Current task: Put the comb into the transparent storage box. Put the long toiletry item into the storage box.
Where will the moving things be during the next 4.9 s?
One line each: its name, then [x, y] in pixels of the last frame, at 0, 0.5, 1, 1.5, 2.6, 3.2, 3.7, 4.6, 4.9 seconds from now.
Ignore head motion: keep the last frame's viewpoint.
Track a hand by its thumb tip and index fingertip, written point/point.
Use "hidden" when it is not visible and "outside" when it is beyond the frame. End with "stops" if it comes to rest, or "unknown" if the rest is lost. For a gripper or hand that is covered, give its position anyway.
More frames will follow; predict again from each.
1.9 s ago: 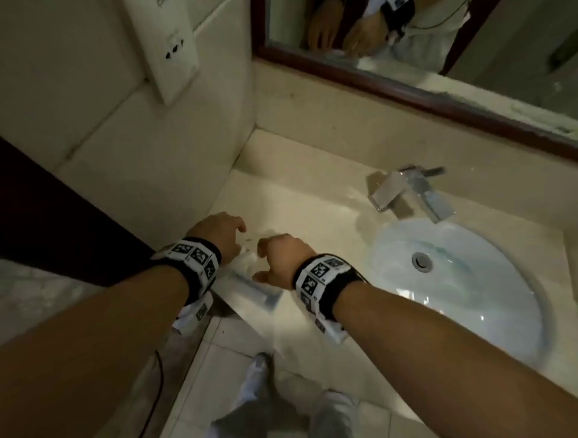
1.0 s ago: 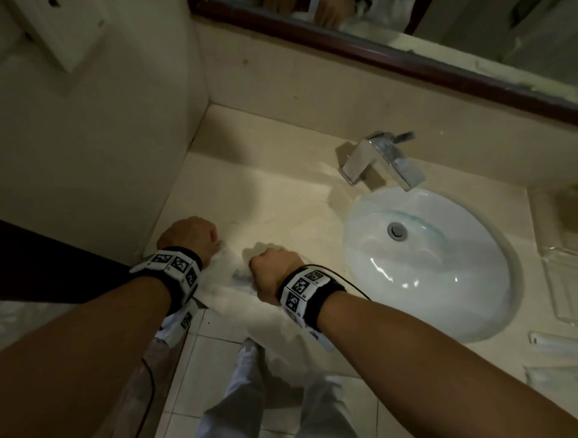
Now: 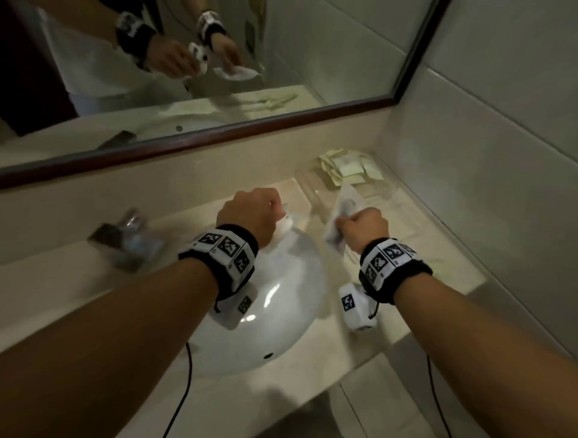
blue razor in clear wrapper: [342, 217] [391, 215] [378, 201] [367, 207] [375, 208] stops
small white toiletry packet: [284, 224] hidden hidden hidden [341, 226] stops
long yellow striped packet: hidden hidden hidden hidden [429, 259] [431, 256] [435, 256] [404, 220] [378, 220]
long yellow striped packet: hidden hidden hidden hidden [436, 267] [428, 272] [438, 283] [433, 233] [397, 226]
left hand: [281, 210]/[277, 220] [372, 206]/[366, 210] [358, 220]/[361, 213] [365, 229]/[360, 212] [413, 267]/[409, 257] [408, 262]/[410, 261] [408, 270]/[411, 266] [394, 223]/[388, 225] [364, 224]/[361, 226]
right hand: [338, 219]/[348, 233] [392, 208]/[397, 216] [373, 204]/[374, 211] [369, 204]/[367, 210] [429, 255]/[431, 280] [426, 263]/[431, 278] [439, 277]/[441, 286] [436, 233]/[443, 241] [397, 227]/[404, 233]

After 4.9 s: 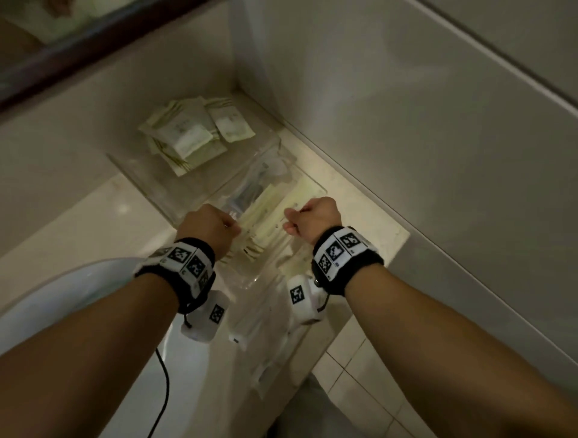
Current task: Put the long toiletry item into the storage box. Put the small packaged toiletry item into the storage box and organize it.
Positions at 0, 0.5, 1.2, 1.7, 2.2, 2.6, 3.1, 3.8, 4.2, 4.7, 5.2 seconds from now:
long yellow striped packet: [280, 217] [272, 232] [277, 229] [277, 229] hidden hidden hidden hidden hidden hidden hidden
slim yellow striped packet: hidden [348, 234] [332, 244] [322, 260] [277, 220] [257, 213] [260, 210] [260, 210] [260, 210] hidden hidden
toothbrush in long clear wrapper: [278, 357] [278, 357] [278, 357] [289, 329] [284, 306] [270, 251] [254, 246] [273, 228] stops
white comb in long wrapper: [255, 318] [255, 318] [255, 318] [255, 318] [255, 318] [255, 318] [255, 318] [255, 318] [258, 307] [238, 232] [243, 226]
left hand: [238, 224]/[236, 225] [247, 225]/[241, 217] [304, 259]/[299, 253] [303, 266]/[301, 262] [260, 229]/[255, 231] [240, 222]/[238, 222] [233, 221]/[231, 226] [269, 247]/[263, 245] [261, 234]/[257, 238] [198, 208]/[195, 215] [203, 199]/[207, 206]
right hand: [286, 211]/[296, 217] [279, 216]/[302, 213] [312, 303]/[307, 297] [306, 317]/[299, 302] [321, 299]/[303, 292] [310, 228]/[295, 222] [281, 228]/[275, 218] [287, 280]/[277, 269] [291, 274]/[280, 271] [290, 196]/[276, 195] [265, 228]/[262, 215]

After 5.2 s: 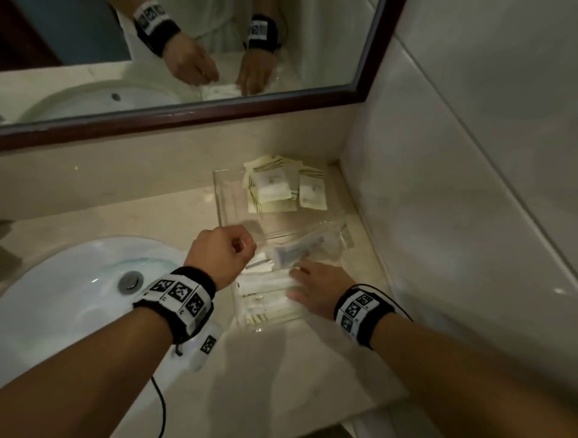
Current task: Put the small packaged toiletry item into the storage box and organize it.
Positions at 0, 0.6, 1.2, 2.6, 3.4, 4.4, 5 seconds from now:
white comb in long wrapper: [271, 283] [288, 269] [288, 269] hidden hidden hidden hidden
small cream striped sachet: [272, 182] [272, 182] [263, 169] [271, 277] [271, 277] hidden hidden
small cream striped sachet: [312, 191] [312, 191] [307, 182] [306, 270] [306, 270] hidden hidden
small cream striped sachet: hidden hidden hidden [260, 177] [267, 192] [282, 262] [267, 271]
small cream striped sachet: hidden hidden [285, 173] [285, 173] [277, 166] [297, 258] [305, 253]
left hand: [253, 245]/[252, 252] [271, 188]/[273, 181] [270, 190]/[276, 189] [284, 221]/[273, 228] [260, 182]/[263, 186] [282, 260]/[268, 259] [284, 223]/[275, 228]
right hand: [289, 292]/[295, 279] [310, 187]/[312, 181] [308, 191]/[307, 191] [301, 230]/[312, 230] [274, 177]/[278, 174] [295, 239]/[307, 242] [295, 220]/[305, 227]

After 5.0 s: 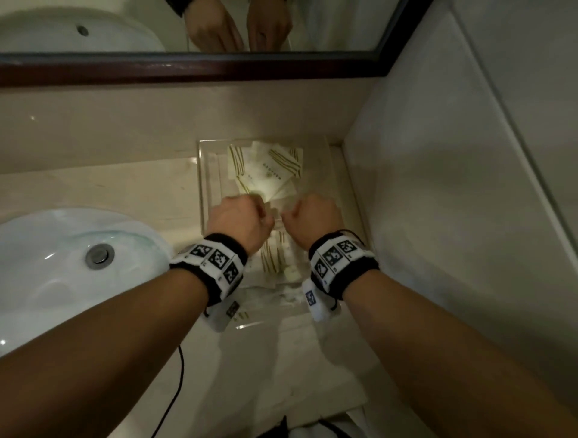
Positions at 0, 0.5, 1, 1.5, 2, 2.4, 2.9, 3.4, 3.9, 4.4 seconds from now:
small cream striped sachet: [273, 169] [273, 169] [268, 165] [267, 150] [271, 159] [270, 128] [271, 252] [251, 255] stops
small cream striped sachet: hidden hidden [287, 153] [294, 178] [307, 200] [318, 197] [313, 251] [293, 294] [303, 295] [303, 295]
small cream striped sachet: hidden hidden hidden hidden hidden hidden [231, 173] [231, 173] [231, 173] [264, 170]
left hand: [274, 213]/[263, 217] [252, 156]/[264, 148] [262, 153]/[265, 155] [244, 141]/[245, 143] [254, 148]/[254, 151] [248, 120]/[247, 121] [256, 241]/[253, 244] [258, 293]/[247, 288] [272, 276]/[250, 271] [249, 192]/[244, 171]
right hand: [287, 210]/[298, 219] [259, 180]/[269, 170] [272, 179]/[270, 177] [302, 177]/[305, 184] [310, 200]/[318, 208] [322, 198]/[329, 205] [317, 247]/[322, 254] [300, 286]/[309, 292] [290, 274]/[307, 273] [264, 167]/[273, 166]

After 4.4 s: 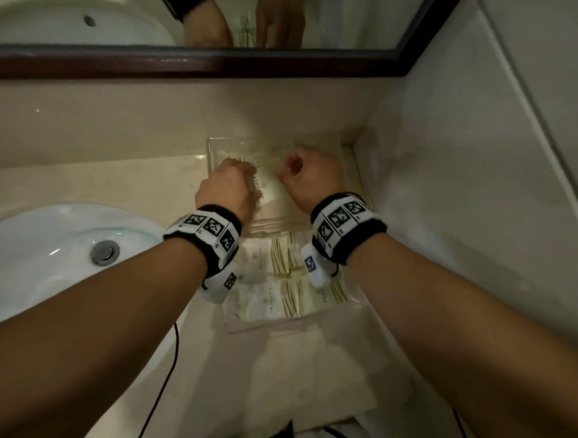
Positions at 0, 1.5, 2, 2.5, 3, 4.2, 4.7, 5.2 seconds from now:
small cream striped sachet: [259, 183] [270, 286] [280, 304] stops
small cream striped sachet: [278, 170] [314, 285] [323, 311] stops
left hand: [261, 191]/[256, 170] [270, 264]/[254, 275] [276, 279]/[256, 265] [287, 281]/[277, 248] [286, 296]/[274, 268] [290, 284]/[276, 251] [282, 304]/[277, 286] [278, 306]/[275, 287]
right hand: [277, 166]/[286, 165] [321, 271]/[324, 272] [304, 290]/[306, 263] [296, 276]/[304, 243] [313, 285]/[312, 264] [289, 270]/[295, 241] [312, 297]/[309, 281] [309, 302]/[308, 282]

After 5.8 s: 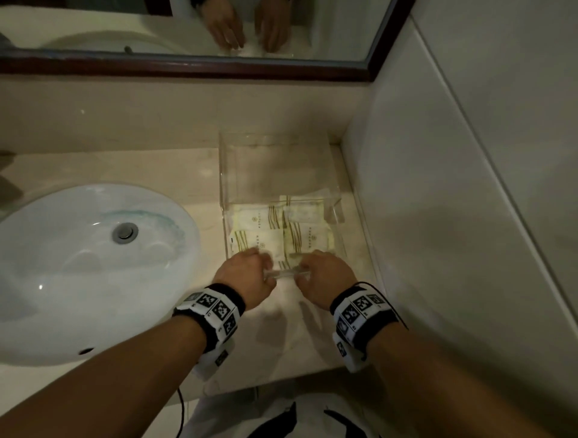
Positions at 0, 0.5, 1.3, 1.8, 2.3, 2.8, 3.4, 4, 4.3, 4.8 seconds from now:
transparent storage box drawer: [283, 238] [283, 238] [283, 238] [283, 238] [284, 240] [284, 238] [283, 225] [281, 210] stops
left hand: [275, 273]/[270, 267] [279, 258]/[270, 228] [283, 243]/[266, 218] [226, 230]/[217, 228] [229, 258]/[230, 274] [229, 259]/[233, 274] [229, 243]/[232, 258] [239, 216]/[236, 235] [249, 209]/[235, 233] [252, 210]/[234, 233]
right hand: [296, 272]/[302, 268] [287, 258]/[292, 228] [283, 236]/[292, 210] [340, 224]/[344, 225] [342, 244]/[343, 255] [344, 246]/[346, 260] [344, 237]/[346, 249] [325, 209]/[339, 231] [306, 205]/[337, 222] [305, 202]/[337, 215]

